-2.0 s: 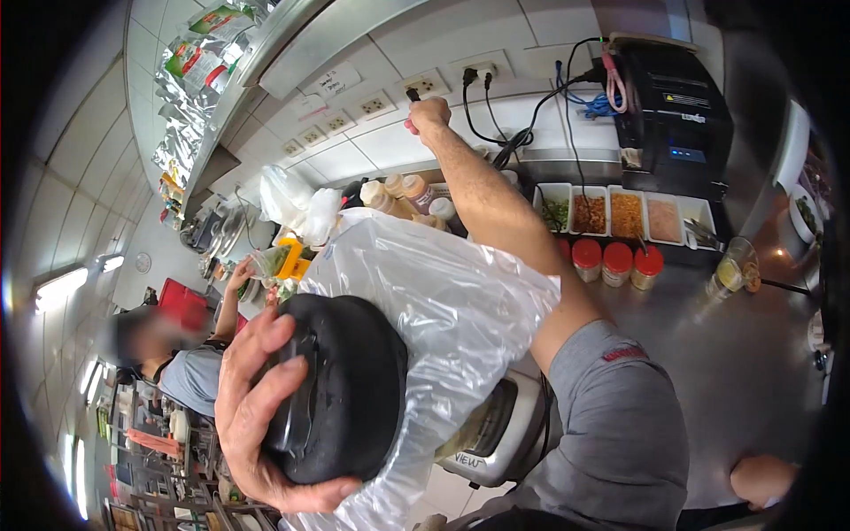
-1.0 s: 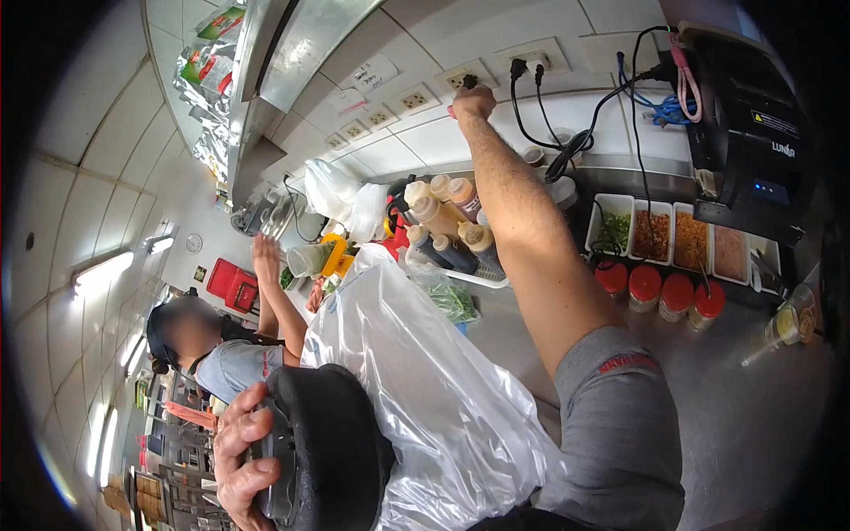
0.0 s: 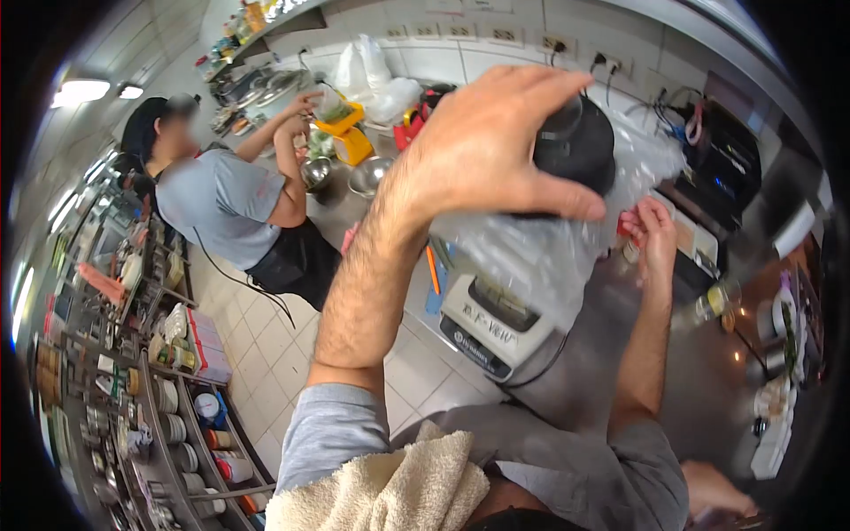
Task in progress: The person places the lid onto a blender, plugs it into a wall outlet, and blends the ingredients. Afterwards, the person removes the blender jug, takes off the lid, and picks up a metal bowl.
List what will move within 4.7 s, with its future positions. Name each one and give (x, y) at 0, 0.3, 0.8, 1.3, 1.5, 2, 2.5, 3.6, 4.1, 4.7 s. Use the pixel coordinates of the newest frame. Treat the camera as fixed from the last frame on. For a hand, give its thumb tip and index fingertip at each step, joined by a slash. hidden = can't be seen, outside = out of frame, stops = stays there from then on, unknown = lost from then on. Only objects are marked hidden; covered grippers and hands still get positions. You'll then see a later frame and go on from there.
black blender lid: (564, 149) (561, 160) (552, 170) (563, 161) (558, 174) stops
left hand: (582, 210)/(583, 82) (579, 200)/(561, 95) (575, 216)/(570, 96) (576, 211)/(572, 99) (579, 219)/(568, 99) (577, 220)/(566, 101) (577, 213)/(563, 97) stops
right hand: (641, 203)/(637, 195) (550, 320)/(570, 302) (488, 369)/(533, 336) (490, 368)/(534, 337) (487, 368)/(533, 339) (491, 368)/(535, 337) stops

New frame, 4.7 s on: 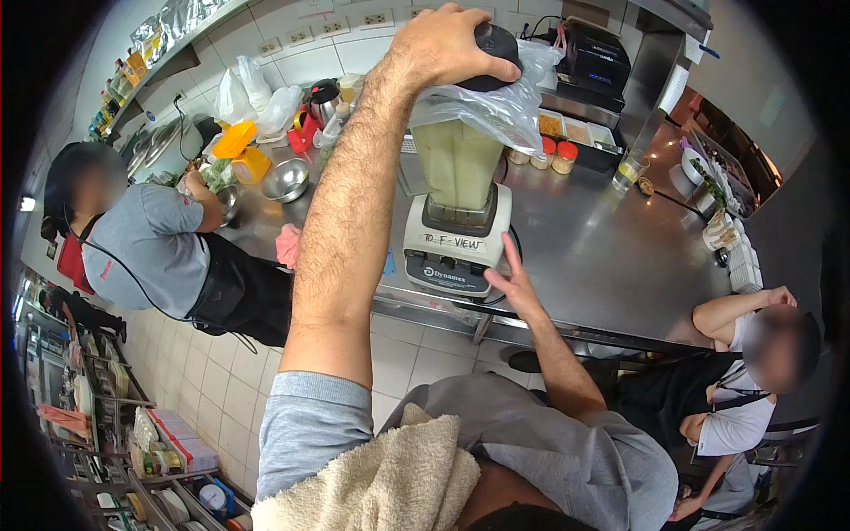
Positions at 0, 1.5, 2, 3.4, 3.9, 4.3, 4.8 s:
black blender lid: (489, 57) (492, 35) (494, 36) (483, 26) (396, 21) (245, 211) (223, 431)
clear plastic bag: (489, 110) (522, 37) (529, 37) (458, 65) (385, 68) (248, 283) (177, 434)
clear blender jug: (458, 166) hidden hidden (479, 133) (423, 152) (336, 296) (323, 466)
black power plug with cord: hidden (432, 14) (376, 34) hidden hidden hidden hidden
left hand: (518, 69)/(478, 18) (518, 72)/(481, 19) (516, 72)/(479, 16) (423, 87)/(411, 101) (355, 126)/(339, 133) (290, 341)/(286, 351) (331, 507)/(339, 519)
right hand: (486, 273)/(505, 234) (419, 21)/(423, 29) (391, 45)/(389, 48) (517, 79)/(501, 8) (448, 55)/outside (323, 226)/(194, 193) (207, 376)/(197, 395)

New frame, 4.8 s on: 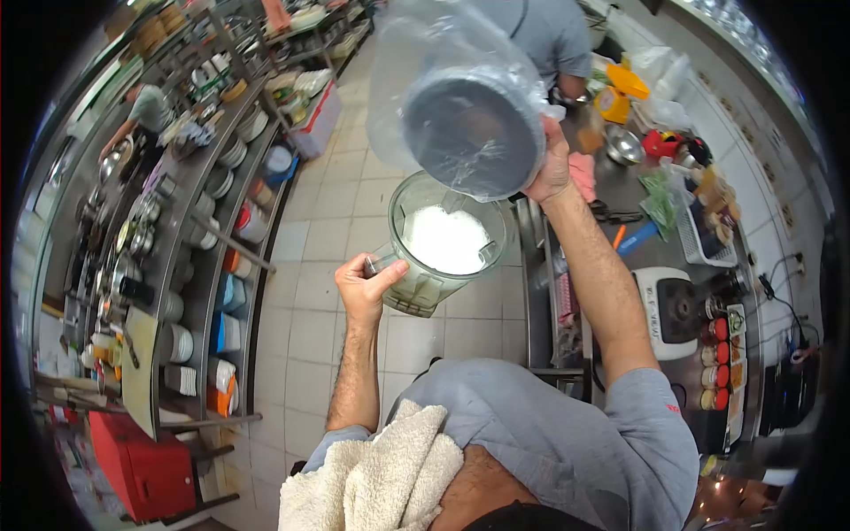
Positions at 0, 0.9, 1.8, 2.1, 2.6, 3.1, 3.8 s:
black blender lid: (473, 135) (319, 83) (164, 188) (112, 261) (97, 397) (98, 449) (98, 468)
clear plastic bag: (452, 86) (292, 84) (154, 198) (106, 272) (95, 409) (100, 459) (100, 475)
clear blender jug: (441, 246) (156, 211) (123, 398) (122, 441) (150, 502) outside outside
left hand: (400, 262)/(382, 274) (125, 243)/(134, 251) (120, 426)/(123, 426) (124, 465)/(129, 462) (153, 518)/(155, 512) outside outside
right hand: (539, 115)/(500, 106) (361, 67)/(333, 74) (175, 168)/(168, 180) (120, 238)/(114, 252) (93, 374)/(93, 393) (90, 431)/(95, 444) (92, 459)/(95, 461)

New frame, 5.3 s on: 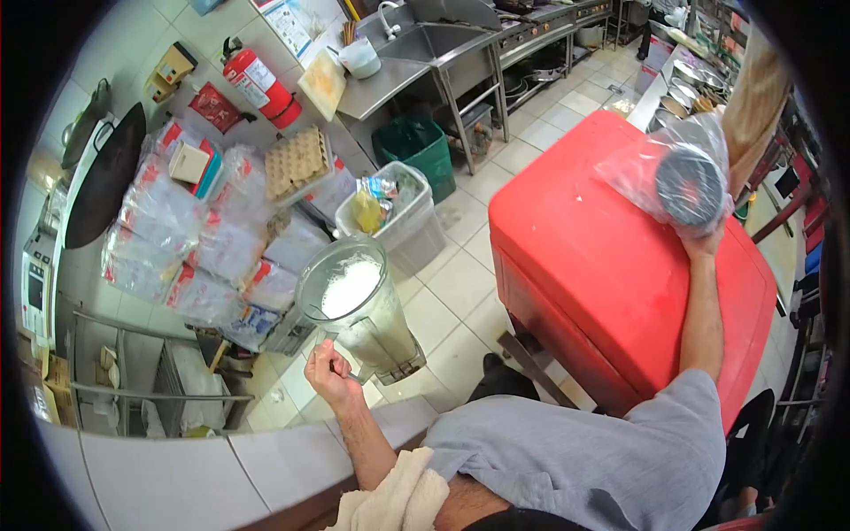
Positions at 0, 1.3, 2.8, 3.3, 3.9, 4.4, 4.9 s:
black blender lid: (691, 186) (654, 124) (451, 68) (463, 86) (444, 69) (436, 77) (490, 94)
clear plastic bag: (668, 170) (627, 88) (443, 51) (447, 67) (424, 63) (409, 66) (326, 77)
clear blender jug: (359, 305) (349, 72) (350, 63) stops
left hand: (321, 341)/(327, 363) (325, 61)/(327, 70) (423, 60)/(425, 62) (422, 71)/(422, 70) (403, 69)/(403, 66) (382, 68)/(381, 66) (324, 87)/(311, 86)
right hand: (728, 207)/(702, 184) (657, 116)/(650, 106) (468, 51)/(457, 58) (474, 70)/(459, 72) (470, 64)/(451, 66) (457, 70)/(437, 74) (502, 77)/(490, 76)

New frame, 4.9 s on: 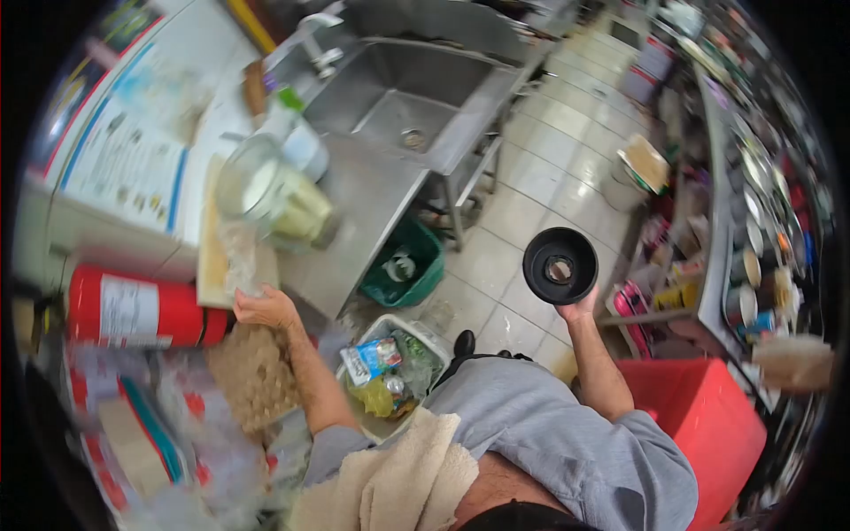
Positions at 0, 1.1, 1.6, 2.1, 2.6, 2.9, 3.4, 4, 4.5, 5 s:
black blender lid: (559, 265) (708, 467) (707, 465) (709, 467) (705, 473) stops
left hand: (252, 289)/(228, 297) (313, 252)/(290, 273) (517, 282)/(513, 279) (499, 242)/(495, 242) (549, 232)/(545, 233) (577, 223)/(571, 222) (591, 235)/(584, 235) (602, 221)/(597, 220) (605, 222)/(600, 221) (600, 224)/(594, 224)
right hand: (598, 261)/(573, 246) (705, 463)/(727, 464) (709, 456)/(730, 459) (709, 443)/(730, 455) (721, 266)/(731, 261) (667, 225)/(671, 220) (681, 222)/(685, 220) (687, 224)/(694, 221) stops

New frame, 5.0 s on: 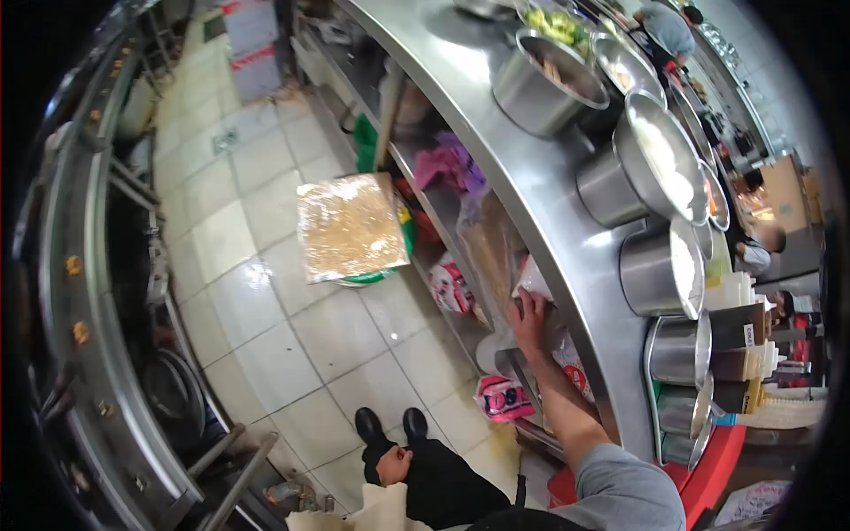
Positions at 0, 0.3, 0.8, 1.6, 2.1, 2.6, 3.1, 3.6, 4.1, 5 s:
metal bowl: hidden hidden hidden (316, 13) (316, 13) (312, 20) (279, 14) (158, 112) (199, 90) (229, 104)
left hand: (410, 453)/(403, 454) (371, 462)/(364, 463) (286, 384)/(279, 377) (271, 35)/(263, 39) (309, 18)/(304, 27) (319, 25)/(317, 35) (265, 29)/(265, 34) (148, 140)/(151, 145) (191, 117)/(193, 118) (215, 130)/(215, 132)
right hand: (513, 307)/(522, 289) (498, 398)/(508, 372) (485, 427)/(491, 403) outside outside outside outside outside (283, 53)/(297, 40) (307, 57)/(321, 47)

